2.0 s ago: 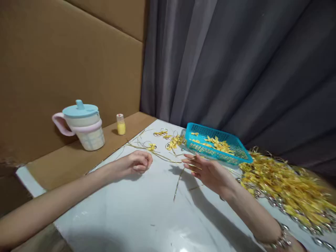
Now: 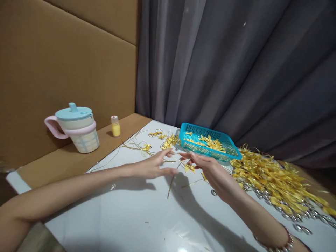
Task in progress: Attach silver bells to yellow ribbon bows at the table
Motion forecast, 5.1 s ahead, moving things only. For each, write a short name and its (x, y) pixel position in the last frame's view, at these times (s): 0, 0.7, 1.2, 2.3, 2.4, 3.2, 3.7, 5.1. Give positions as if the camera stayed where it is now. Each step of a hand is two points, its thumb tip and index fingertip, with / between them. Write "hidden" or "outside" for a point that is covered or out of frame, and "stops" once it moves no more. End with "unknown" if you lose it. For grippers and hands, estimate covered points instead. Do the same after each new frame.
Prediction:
yellow ribbon bow: hidden (195, 159) (195, 159) (195, 159) (195, 159) (222, 187) (248, 215) (252, 220)
thin gold string: (174, 161) (260, 224) (264, 229) (293, 240) (291, 238) (288, 235) hidden (266, 231)
left hand: (178, 172)/(176, 152) (244, 235)/outside (238, 226)/outside (242, 228)/outside (237, 210)/(243, 230) (218, 160)/(214, 164) (271, 205)/(257, 219) (281, 229)/(265, 224)
right hand: (188, 151)/(179, 156) (307, 202)/(288, 213) (302, 210)/(286, 215) (282, 215)/(273, 217) (282, 215)/(273, 217) (286, 218)/(280, 222) (287, 220)/(278, 221) (280, 217)/(275, 224)

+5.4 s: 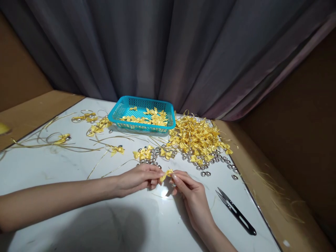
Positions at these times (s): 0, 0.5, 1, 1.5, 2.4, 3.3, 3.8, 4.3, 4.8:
thin gold string: (160, 196) (162, 196) (161, 196) (162, 195) (164, 189) (167, 180) stops
right hand: (173, 176)/(169, 179) (173, 177)/(169, 178) (173, 177)/(169, 181) (172, 178)/(168, 184) (171, 180)/(167, 190) (171, 179)/(165, 184) (170, 180)/(166, 194) (170, 181)/(166, 194) (169, 183)/(165, 196)

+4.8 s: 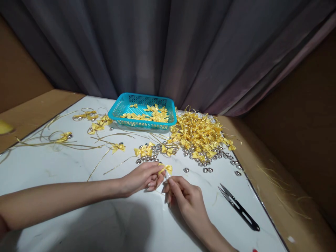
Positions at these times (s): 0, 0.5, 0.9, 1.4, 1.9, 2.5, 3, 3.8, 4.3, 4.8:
yellow ribbon bow: (166, 169) (165, 169) (165, 174) (167, 173) (164, 169) (169, 179) (167, 176) (164, 171) stops
thin gold string: (167, 177) (166, 177) (165, 182) (165, 183) (162, 188) hidden hidden (167, 178) stops
left hand: (167, 165)/(162, 177) (166, 168)/(158, 177) (170, 175)/(161, 186) (168, 174)/(164, 180) (165, 166)/(159, 179) (163, 178)/(164, 187) (168, 173)/(161, 186) (167, 167)/(159, 179) stops
right hand: (170, 179)/(166, 193) (167, 180)/(165, 197) (167, 180)/(165, 195) (168, 179)/(167, 192) (169, 181)/(168, 197) (173, 179)/(169, 186) (172, 178)/(168, 180) (171, 185)/(166, 195) (169, 185)/(164, 197) (170, 185)/(165, 198)

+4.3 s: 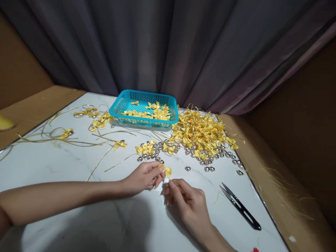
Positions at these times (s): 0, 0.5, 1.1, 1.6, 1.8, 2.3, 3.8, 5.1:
yellow ribbon bow: (165, 170) (166, 170) (165, 170) (165, 171) (165, 170) (168, 173) (171, 192) (175, 200)
thin gold string: (168, 178) (168, 178) (166, 178) (165, 178) (165, 178) hidden (167, 202) (167, 214)
left hand: (169, 166)/(161, 177) (170, 166)/(161, 178) (169, 167)/(161, 178) (168, 169)/(162, 179) (167, 169)/(162, 180) (166, 176)/(159, 189) (173, 184)/(169, 201) (177, 194)/(172, 199)
right hand: (171, 183)/(166, 195) (172, 184)/(167, 197) (168, 180)/(166, 199) (168, 179)/(166, 197) (168, 180)/(165, 197) (170, 177)/(167, 189) (176, 180)/(180, 163) (169, 178)/(172, 202)

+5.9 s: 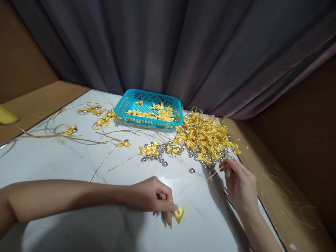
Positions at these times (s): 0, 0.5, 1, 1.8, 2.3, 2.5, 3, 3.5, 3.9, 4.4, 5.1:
yellow ribbon bow: (178, 213) (175, 218) (174, 218) (174, 218) (174, 218) (173, 218) (175, 201) (175, 182) (173, 172) stops
thin gold string: (207, 180) (187, 185) (177, 198) (172, 198) (173, 198) (173, 193) (174, 178) (199, 197) (193, 204) (178, 189) (177, 195)
small silver bell: (165, 164) (165, 164) (165, 164) (151, 166) (154, 168) (155, 169) (198, 157) (193, 178) (188, 202) (166, 181) (162, 184)
left hand: (182, 212)/(168, 215) (175, 215)/(168, 222) (176, 216)/(169, 223) (174, 217)/(169, 222) (173, 216)/(167, 221) (174, 216)/(167, 222) (174, 198)/(172, 209) (173, 180)/(175, 188) (171, 173)/(174, 174) (172, 173)/(173, 178) (173, 172)/(169, 181)
right hand: (227, 158)/(229, 172) (204, 161)/(197, 162) (183, 173)/(181, 178) (165, 171)/(151, 166) (160, 172)/(153, 171) (152, 174)/(153, 171) (195, 149)/(189, 152) outside outside (185, 187)/(185, 193) (184, 186)/(179, 201)

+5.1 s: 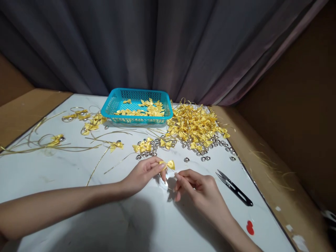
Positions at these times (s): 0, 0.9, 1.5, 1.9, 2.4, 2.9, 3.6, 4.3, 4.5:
yellow ribbon bow: (167, 165) (168, 166) (168, 165) (165, 165) (167, 168) (168, 167) (174, 183) (179, 206) (178, 199)
thin gold string: (172, 184) (172, 184) (172, 184) (170, 181) (168, 176) (168, 175) (174, 180) (181, 186) (189, 175)
small silver bell: (158, 176) (158, 177) (157, 177) (159, 177) hidden hidden (164, 192) (167, 216) (174, 204)
left hand: (167, 163)/(164, 173) (167, 165)/(165, 174) (167, 165)/(165, 174) (164, 166)/(164, 173) (163, 170)/(165, 178) (163, 169)/(165, 177) (170, 181)/(173, 191) (174, 201)/(177, 216) (173, 196)/(174, 209)
right hand: (178, 175)/(175, 189) (176, 175)/(178, 191) (176, 175)/(177, 190) (177, 176)/(172, 183) (172, 177)/(166, 181) (173, 178)/(169, 180) (171, 172)/(175, 163) (185, 161)/(193, 156) (199, 153)/(207, 149)

